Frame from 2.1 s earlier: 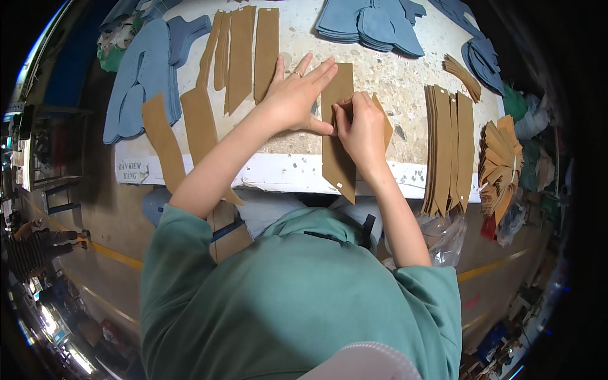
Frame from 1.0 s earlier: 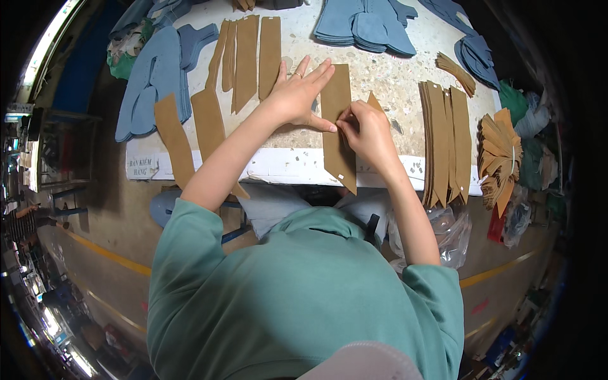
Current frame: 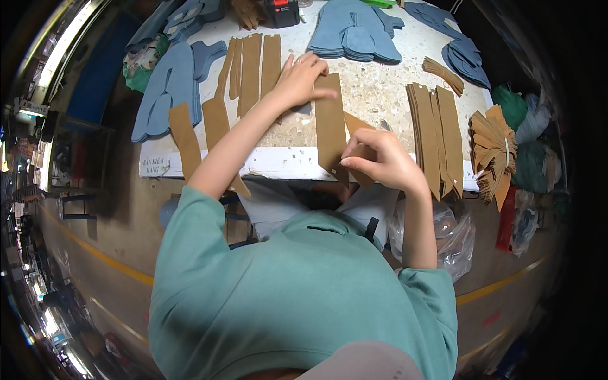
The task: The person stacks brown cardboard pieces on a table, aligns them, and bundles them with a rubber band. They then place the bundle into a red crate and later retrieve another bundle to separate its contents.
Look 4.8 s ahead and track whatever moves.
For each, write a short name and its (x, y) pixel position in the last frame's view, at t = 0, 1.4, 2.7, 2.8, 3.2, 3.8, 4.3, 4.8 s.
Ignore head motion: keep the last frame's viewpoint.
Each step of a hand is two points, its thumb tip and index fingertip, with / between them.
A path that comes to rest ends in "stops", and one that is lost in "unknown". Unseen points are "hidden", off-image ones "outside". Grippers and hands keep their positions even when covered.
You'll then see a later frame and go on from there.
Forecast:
wide brown angled strip: (361, 142) (299, 115) (297, 129) stops
medium brown pointed strip: (250, 73) (250, 73) (247, 62) (246, 57) (231, 37) (294, 28) (344, 111) (352, 120)
medium brown pointed strip: (271, 66) (271, 66) (268, 66) (268, 65) (267, 66) (353, 46) (362, 112) (368, 120)
left hand: (333, 99)/(326, 70) (318, 153)/(323, 130) (238, 90)/(236, 87) (233, 78)/(231, 76) (212, 32)/(216, 33) (300, 20)/(300, 19) (360, 170)/(366, 158) (350, 159)/(347, 137)
right hand: (348, 165)/(350, 158) (338, 126)/(324, 99) (270, 111)/(269, 97) (270, 113)/(270, 98) (273, 108)/(270, 97) (400, 51)/(397, 43) (385, 165)/(384, 155) (374, 143)/(374, 123)

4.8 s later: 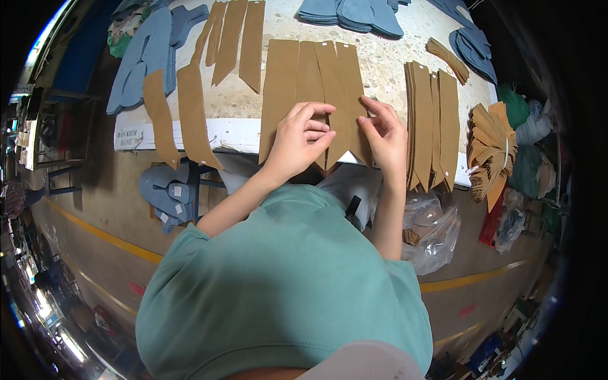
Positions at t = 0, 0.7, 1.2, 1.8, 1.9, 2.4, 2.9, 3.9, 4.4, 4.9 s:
medium brown pointed strip: (353, 97) (351, 102) (352, 115) stops
thin brown strip: (215, 34) (215, 34) (215, 34) (262, 60) (259, 61) (317, 84) (319, 99) (323, 106) stops
thin brown strip: (202, 36) (202, 36) (202, 36) (202, 36) (202, 36) (202, 36) (202, 36) (207, 32) (233, 41) (303, 109)
left hand: (333, 136)/(332, 111) (295, 110)/(293, 92) (207, 48)/(198, 46) (285, 66)/(285, 65) (292, 81)/(292, 85) (213, 59)/(206, 59) (211, 52)/(202, 47) (206, 54)/(205, 50) (267, 60)/(265, 56) (279, 62)/(270, 59)
right hand: (362, 120)/(364, 99) (360, 105)/(364, 90) (340, 101)/(340, 85) (308, 75)/(307, 77) (296, 87)/(301, 87) (349, 122)/(344, 110) (356, 108)/(354, 100) (310, 67)/(311, 55) (317, 60)/(315, 56) (324, 51)/(321, 46)

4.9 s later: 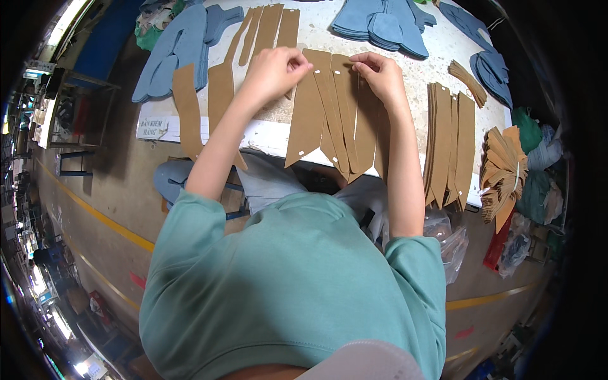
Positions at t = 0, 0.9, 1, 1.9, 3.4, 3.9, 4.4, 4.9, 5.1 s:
medium brown pointed strip: (367, 123) (367, 123) (367, 123) (367, 123) (367, 123) (359, 117) (367, 121) (366, 116) (385, 107)
medium brown pointed strip: (383, 131) (383, 131) (383, 131) (383, 131) (383, 124) (363, 112) (366, 118) (367, 118) (384, 108)
thin brown strip: (346, 119) (343, 106) (342, 109) (494, 93) (471, 82) (471, 82) (471, 82) (471, 82) hidden
thin brown strip: (332, 119) (333, 123) (333, 123) (493, 96) (471, 84) (471, 84) (471, 84) (471, 84) hidden
left hand: (311, 71)/(302, 67) (330, 54)/(331, 53) (332, 58)/(332, 54) (446, 117)/(441, 130) (375, 75)/(370, 61) (355, 65)/(359, 50) (348, 74)/(343, 56) (297, 114)/(290, 95) (300, 115)/(297, 99)
right hand: (353, 65)/(350, 60) (343, 57)/(342, 50) (341, 59)/(340, 56) (542, 92)/(542, 79) (380, 165)/(394, 147) (368, 160)/(368, 151) (374, 164)/(376, 151) (370, 130)/(373, 105) (397, 129)/(392, 108)

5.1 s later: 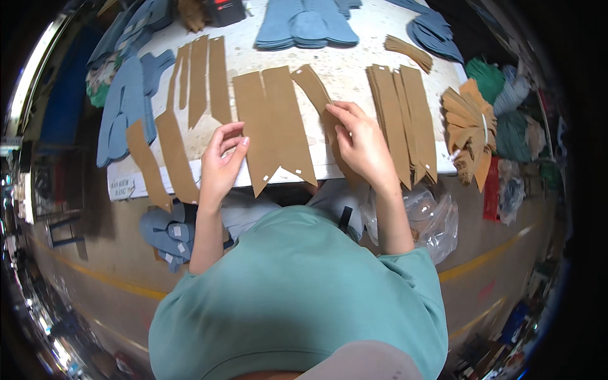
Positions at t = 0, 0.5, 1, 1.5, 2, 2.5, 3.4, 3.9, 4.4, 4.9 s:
wide brown angled strip: (286, 123) (286, 123) (286, 123) (279, 126) (257, 137) (256, 144) (426, 113) (419, 119) stops
wide brown angled strip: (256, 130) (256, 130) (256, 130) (245, 130) (245, 147) (247, 152) (420, 116) (413, 120) hidden hidden
medium brown pointed strip: (321, 109) (389, 122) (392, 118) stops
medium brown pointed strip: (324, 109) (391, 122) stops
left hand: (246, 141)/(241, 126) (248, 143)/(245, 128) (258, 150)/(252, 126) (251, 153)/(236, 124) (249, 163)/(254, 146) (252, 163)/(253, 146) (301, 177)/(310, 167) (328, 172)/(338, 155) (410, 167)/(417, 136) (409, 169)/(417, 136)
right hand: (343, 126)/(332, 106) (401, 131)/(400, 110) (341, 135)/(342, 106) (300, 143)/(295, 122) (278, 153)/(273, 128) (281, 165)/(272, 139) (433, 125)/(433, 106) (432, 131)/(436, 117) (427, 133)/(419, 107) (424, 131)/(417, 101)

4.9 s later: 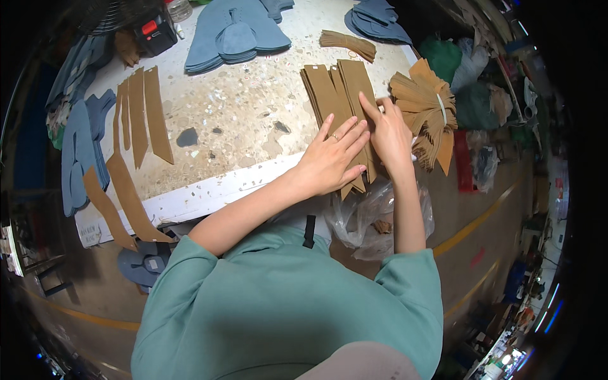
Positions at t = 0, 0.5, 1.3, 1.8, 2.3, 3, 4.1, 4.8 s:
wide brown angled strip: (107, 209) (107, 209) (107, 209) (110, 201) (109, 199) (87, 218) (193, 159) (194, 164)
wide brown angled strip: (131, 201) (131, 201) (131, 201) (129, 199) (128, 197) (195, 143) (207, 164) (207, 164)
left hand: (362, 168)/(366, 132) (365, 165)/(369, 129) (113, 229)/(107, 227) (136, 221)/(117, 226) (135, 213)/(110, 217) (68, 213)/(68, 191) (198, 196)/(189, 170) (143, 158)/(135, 147)
right hand: (375, 124)/(363, 94) (409, 162)/(396, 139) (328, 118)/(323, 102) (166, 237)/(147, 232) (162, 225)/(158, 221) (198, 99)/(202, 98) (251, 162)/(249, 158) (182, 143)/(181, 131)

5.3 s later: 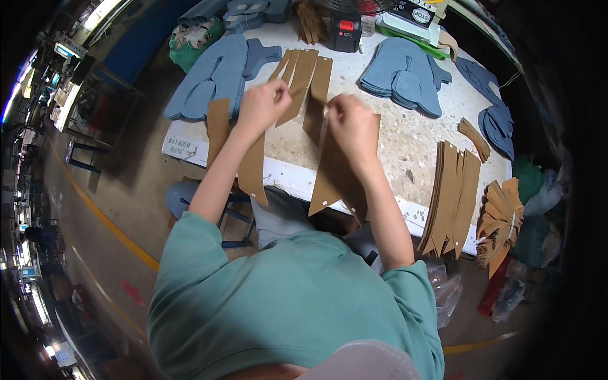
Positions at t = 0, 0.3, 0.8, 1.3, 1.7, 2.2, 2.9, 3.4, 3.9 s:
medium brown pointed strip: (300, 81) (336, 56) (377, 164) (386, 168) (387, 168) (379, 177) stops
medium brown pointed strip: (320, 85) (403, 89) (400, 181) (400, 176) (399, 177) (401, 161) stops
thin brown strip: (290, 66) (290, 66) (290, 66) (290, 66) (290, 66) (290, 66) (291, 68) (310, 80) (364, 149)
left hand: (286, 94)/(285, 92) (348, 80)/(348, 77) (365, 219)/(371, 208) (364, 202)/(371, 186) (371, 209)/(375, 195) (283, 94)/(271, 94) (301, 92)/(284, 92) (323, 97)/(322, 104) (279, 77)/(265, 71)
right hand: (337, 108)/(338, 106) (434, 109)/(433, 104) (397, 227)/(400, 224) (402, 184)/(408, 166) (401, 184)/(406, 166) (400, 169)/(405, 157) (351, 149)/(351, 138) (357, 131)/(353, 121) (378, 180)/(375, 165)

